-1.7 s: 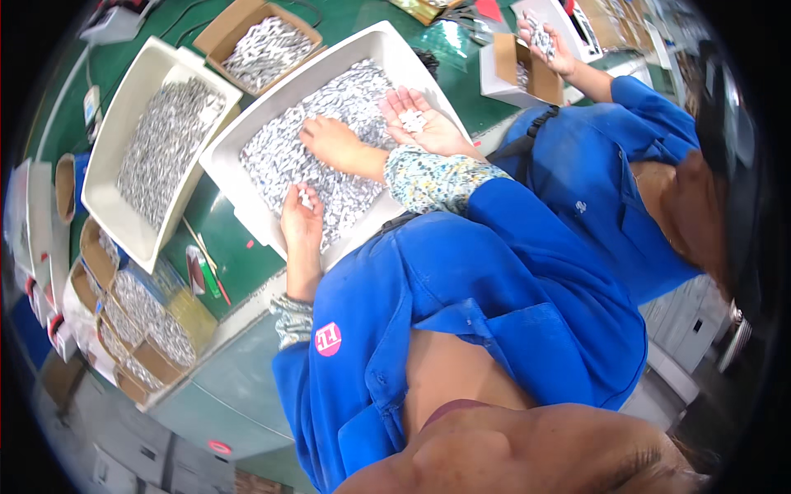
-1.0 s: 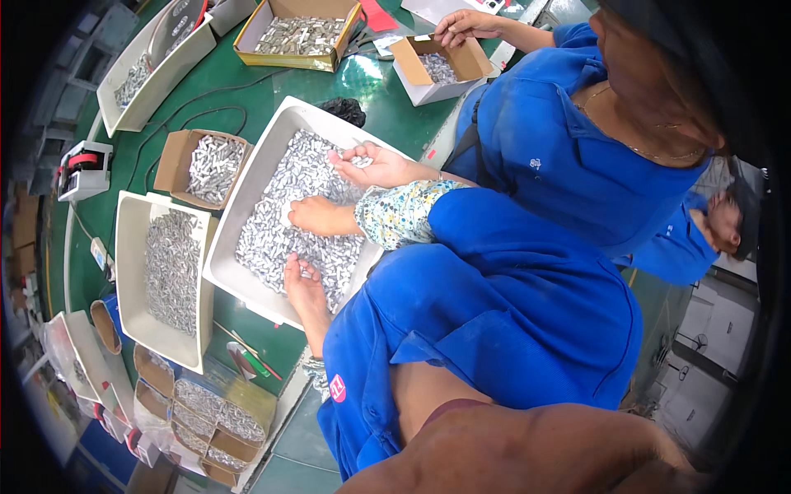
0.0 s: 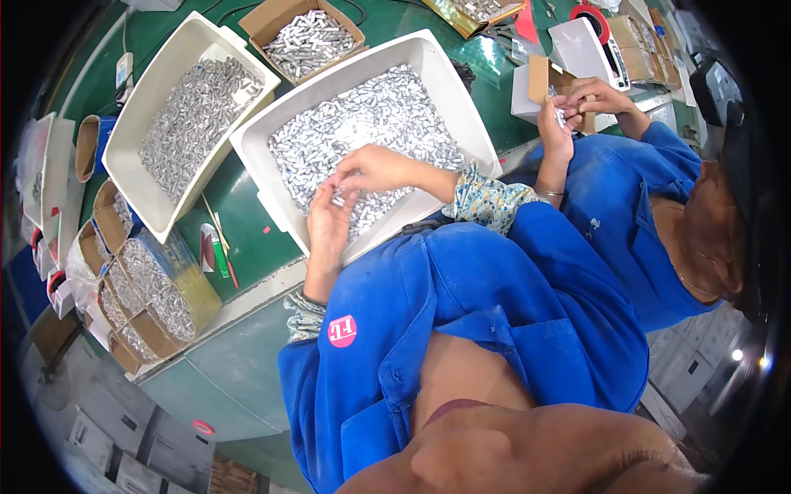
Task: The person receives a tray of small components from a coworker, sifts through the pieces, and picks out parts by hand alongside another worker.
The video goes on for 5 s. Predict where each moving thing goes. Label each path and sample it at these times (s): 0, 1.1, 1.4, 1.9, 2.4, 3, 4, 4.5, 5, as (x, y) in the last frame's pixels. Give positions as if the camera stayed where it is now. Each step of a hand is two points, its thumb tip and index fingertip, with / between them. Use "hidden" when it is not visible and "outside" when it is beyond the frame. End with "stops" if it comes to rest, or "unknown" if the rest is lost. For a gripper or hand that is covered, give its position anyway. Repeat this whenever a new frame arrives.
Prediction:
small bunch of white cylindrical parts: (337, 198) (341, 197) (333, 205) (320, 198) (326, 202) (333, 199) (339, 198) (333, 195) (326, 192)
left hand: (326, 185)/(334, 176) (327, 183)/(337, 177) (327, 194)/(332, 186) (309, 187)/(314, 178) (314, 190)/(324, 184) (324, 187)/(333, 181) (331, 184)/(337, 179) (342, 176)/(338, 174) (313, 176)/(325, 179)
right hand: (345, 179)/(343, 178) (354, 185)/(352, 181) (407, 169)/(404, 152) (357, 201)/(353, 183) (378, 148)/(372, 141) (368, 130)/(364, 124) (369, 139)/(366, 136) (343, 154)/(341, 148) (345, 148)/(342, 145)

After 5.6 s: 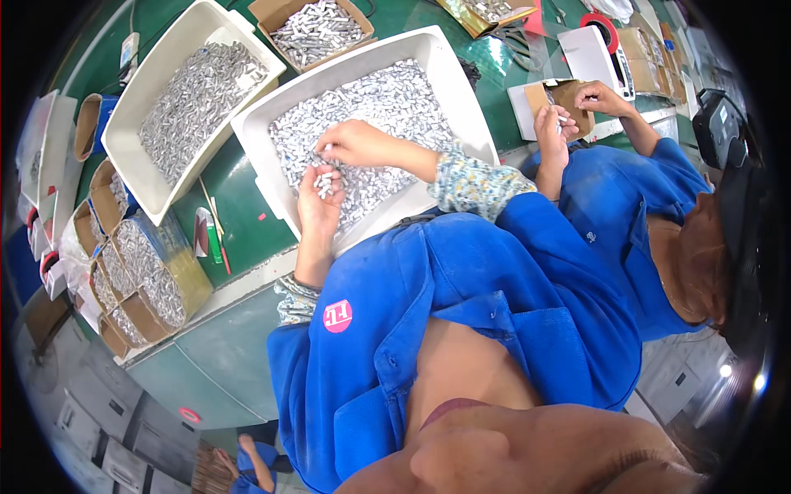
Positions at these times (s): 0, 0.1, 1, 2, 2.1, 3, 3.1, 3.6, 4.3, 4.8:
small bunch of white cylindrical parts: (325, 185) (323, 188) (336, 186) (300, 53) hidden hidden hidden hidden hidden hidden
left hand: (307, 167)/(323, 170) (311, 170)/(321, 175) (322, 169)/(333, 169) (281, 35)/(303, 31) (288, 26)/(302, 33) (370, 204)/(368, 193) (360, 190)/(357, 174) (396, 198)/(399, 180) (362, 147)/(367, 123) (329, 150)/(334, 134)
right hand: (327, 157)/(320, 152) (325, 153)/(321, 147) (316, 153)/(320, 147) (376, 127)/(373, 121) (379, 127)/(376, 124) (391, 186)/(382, 176) (381, 187)/(369, 179) (423, 148)/(424, 140) (402, 178)/(406, 152) (392, 119)/(391, 106)

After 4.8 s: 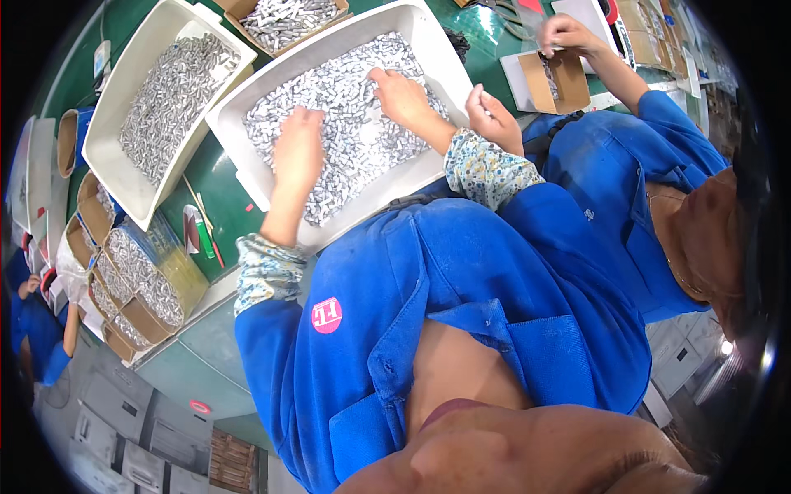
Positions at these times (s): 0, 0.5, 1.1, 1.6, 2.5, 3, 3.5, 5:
handful of small silver parts: hidden hidden (306, 138) (310, 151) (309, 141) (310, 145) (306, 138) (161, 295)
few long white cylindrical parts: hidden hidden hidden hidden hidden (318, 127) hidden (351, 120)
left hand: (312, 133)/(316, 115) (331, 121)/(323, 107) (281, 135)/(296, 111) (279, 142)/(302, 112) (284, 137)/(309, 109) (280, 144)/(293, 113) (278, 140)/(298, 109) (153, 311)/(140, 304)
right hand: (378, 95)/(377, 81) (348, 133)/(340, 112) (342, 114)/(335, 110) (323, 144)/(312, 132) (314, 170)/(312, 157) (328, 128)/(319, 127) (323, 165)/(314, 158) (346, 102)/(331, 116)

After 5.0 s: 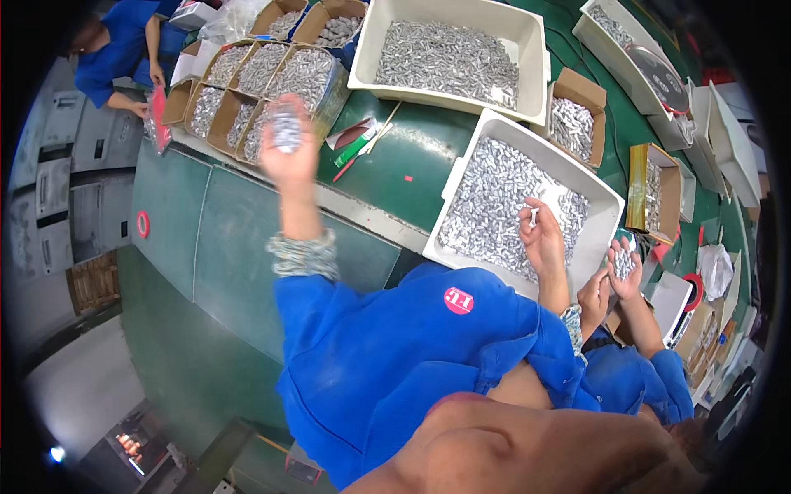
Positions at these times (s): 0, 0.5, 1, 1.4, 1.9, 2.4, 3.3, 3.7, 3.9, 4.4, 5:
left hand: (262, 127)/(265, 109) (249, 84)/(240, 77) (466, 176)/(471, 173) (444, 207)/(449, 200) (412, 212)/(428, 207) (322, 170)/(335, 163) (217, 142)/(227, 137) (303, 109)/(318, 105) (404, 132)/(413, 136) (450, 157)/(439, 151) (448, 156)/(437, 163)
right hand: (544, 205)/(527, 200) (553, 199)/(536, 180) (538, 199)/(529, 186) (599, 129)/(598, 124) (453, 207)/(442, 200) (471, 207)/(463, 202) (479, 200)/(471, 197) (521, 192)/(520, 182) (608, 195)/(614, 186) (691, 200)/(692, 200) (687, 200)/(687, 200)

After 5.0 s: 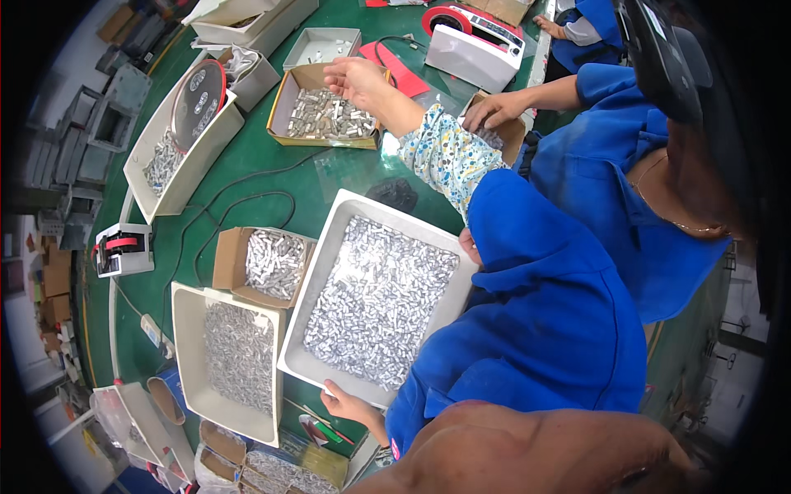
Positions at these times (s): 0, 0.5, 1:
right hand: (329, 68)/(330, 61) (341, 78)/(342, 68) (422, 59)/(419, 56)

